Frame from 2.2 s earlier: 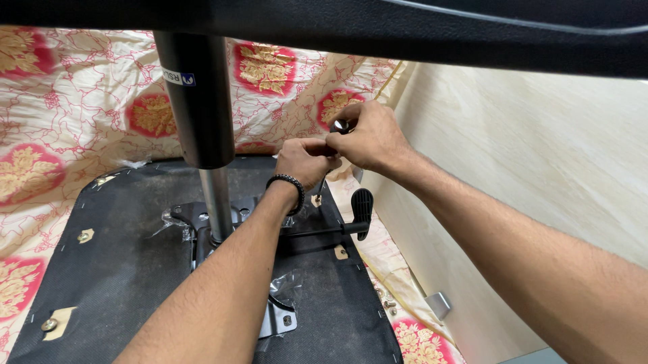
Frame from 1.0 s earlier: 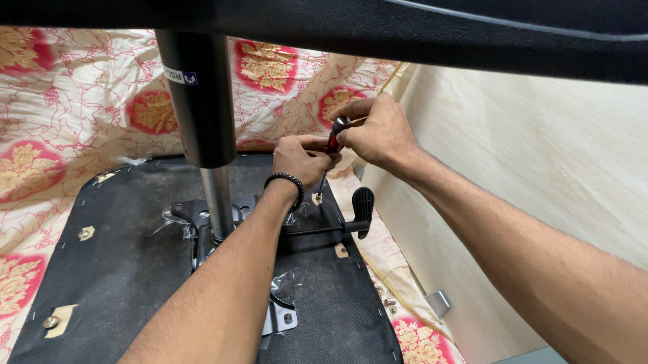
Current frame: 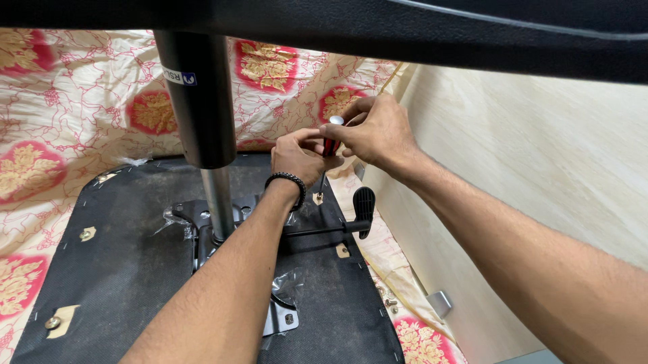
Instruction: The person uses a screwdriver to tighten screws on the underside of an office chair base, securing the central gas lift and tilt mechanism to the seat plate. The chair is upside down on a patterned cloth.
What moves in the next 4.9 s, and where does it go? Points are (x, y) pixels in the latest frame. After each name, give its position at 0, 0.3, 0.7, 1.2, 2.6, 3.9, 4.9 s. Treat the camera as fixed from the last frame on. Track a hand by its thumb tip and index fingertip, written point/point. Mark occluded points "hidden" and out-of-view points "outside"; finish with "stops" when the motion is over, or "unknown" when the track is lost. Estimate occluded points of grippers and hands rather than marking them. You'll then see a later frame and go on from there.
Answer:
left hand: (339, 163)/(328, 139) (340, 163)/(333, 150) (343, 156)/(335, 140) (341, 159)/(331, 144) (343, 159)/(330, 147) (345, 152)/(344, 144) (351, 154)/(344, 140)
right hand: (333, 131)/(348, 125) (339, 133)/(343, 121) (339, 127)/(349, 116) (339, 130)/(351, 120) (338, 132)/(342, 122) (344, 130)/(353, 119) (347, 127)/(355, 112)

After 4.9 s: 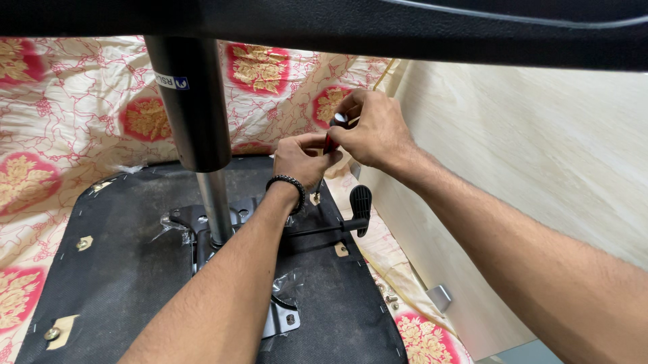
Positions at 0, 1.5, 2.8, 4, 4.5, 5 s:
red and black screwdriver: (328, 155) (327, 155) (330, 165) stops
left hand: (342, 154)/(335, 141) (340, 158)/(329, 144) (342, 171)/(335, 155) (338, 169)/(327, 159) stops
right hand: (336, 128)/(344, 113) (334, 131)/(342, 114) (333, 139)/(349, 129) (332, 147)/(331, 132) (333, 146)/(340, 128) (340, 145)/(339, 129)

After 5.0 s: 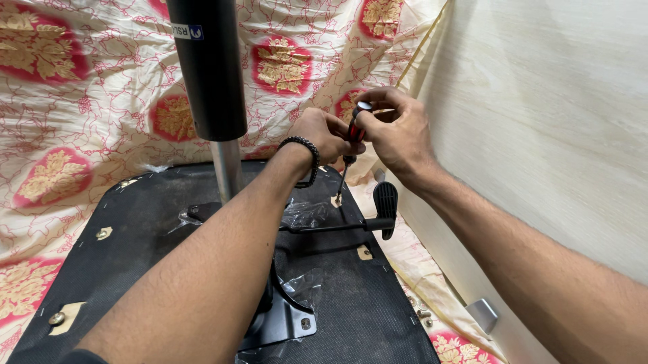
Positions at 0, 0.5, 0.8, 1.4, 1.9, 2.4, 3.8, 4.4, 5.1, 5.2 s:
left hand: (358, 152)/(353, 142) (359, 149)/(358, 142) (359, 152)/(344, 145) (364, 142)/(351, 133) (363, 147)/(348, 135) (355, 144)/(337, 137) (361, 148)/(343, 139) (356, 150)/(340, 141) (366, 148)/(362, 137) (365, 148)/(359, 135)
right hand: (361, 115)/(360, 101) (361, 110)/(362, 101) (352, 119)/(362, 96) (360, 114)/(367, 95) (353, 112)/(362, 93) (347, 114)/(361, 93) (352, 115)/(359, 98) (350, 116)/(362, 96) (365, 114)/(357, 93) (366, 114)/(360, 91)

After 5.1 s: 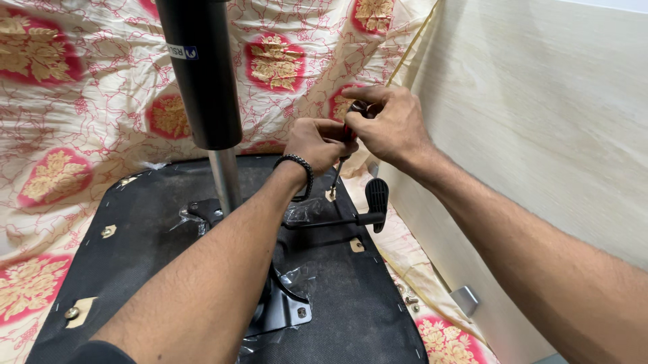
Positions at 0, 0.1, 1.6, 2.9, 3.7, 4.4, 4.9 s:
red and black screwdriver: (345, 148) (344, 146) (346, 135) (342, 123) (337, 135) (334, 136) (340, 147)
left hand: (356, 147)/(353, 135) (355, 147)/(349, 134) (347, 128)/(348, 111) (319, 192)/(316, 168) (326, 194)/(325, 173) (329, 194)/(325, 171) (323, 195)/(323, 171)
right hand: (354, 117)/(346, 95) (355, 117)/(349, 93) (360, 113)/(341, 100) (345, 95)/(342, 92) (356, 122)/(343, 124) (344, 136)/(339, 126) (344, 136)/(353, 135)

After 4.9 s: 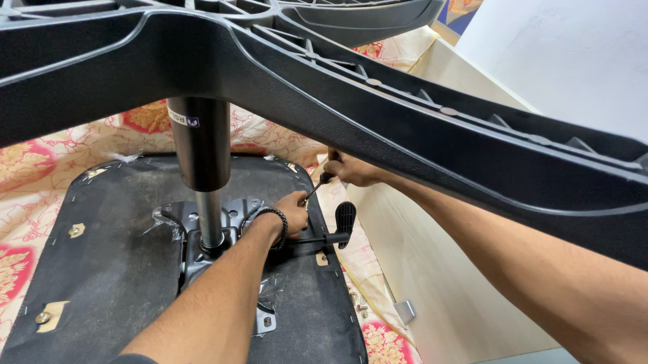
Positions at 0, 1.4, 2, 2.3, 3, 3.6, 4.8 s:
red and black screwdriver: (324, 178) (326, 180) (321, 177) (323, 180) (320, 175) (319, 176) (349, 181)
left hand: (302, 220)/(305, 193) (304, 219)/(305, 189) (297, 207)/(309, 195) (299, 210)/(308, 194) (299, 207)/(307, 194) (297, 208)/(306, 191) (309, 201)/(312, 196)
right hand: (329, 169)/(337, 168) (335, 183)/(326, 178) (330, 177)/(337, 164) (326, 166)/(344, 173) (330, 162)/(337, 165) (328, 167)/(323, 160) (364, 172)/(365, 170)

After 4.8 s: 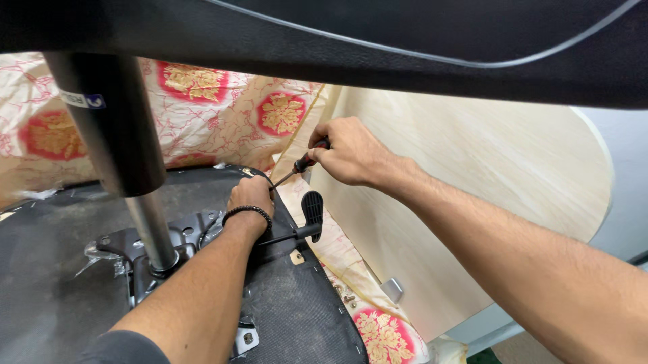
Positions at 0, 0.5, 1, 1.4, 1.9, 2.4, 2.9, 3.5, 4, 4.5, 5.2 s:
red and black screwdriver: (302, 165) (326, 165) (320, 176) (310, 177) (306, 176) (313, 176) (354, 202) (375, 263) (387, 267) (380, 269) (381, 269)
small metal bolt: hidden hidden hidden hidden hidden (267, 201) (294, 225) hidden hidden hidden hidden
left hand: (268, 200)/(270, 194) (269, 193)/(265, 188) (282, 208)/(269, 193) (267, 190)/(266, 194) (260, 181)/(244, 183) (260, 196)/(255, 198) (289, 229)/(289, 231) (350, 281)/(345, 287) (373, 282)/(351, 277) (372, 295)/(354, 287) (369, 281)/(344, 278)
right hand: (314, 151)/(316, 151) (342, 157)/(344, 155) (335, 167)/(335, 166) (323, 165)/(323, 165) (319, 166)/(320, 165) (334, 160)/(330, 181) (361, 207)/(354, 219) (376, 283)/(375, 291) (386, 292)/(388, 296) (383, 298)/(384, 298) (388, 303)/(388, 303)

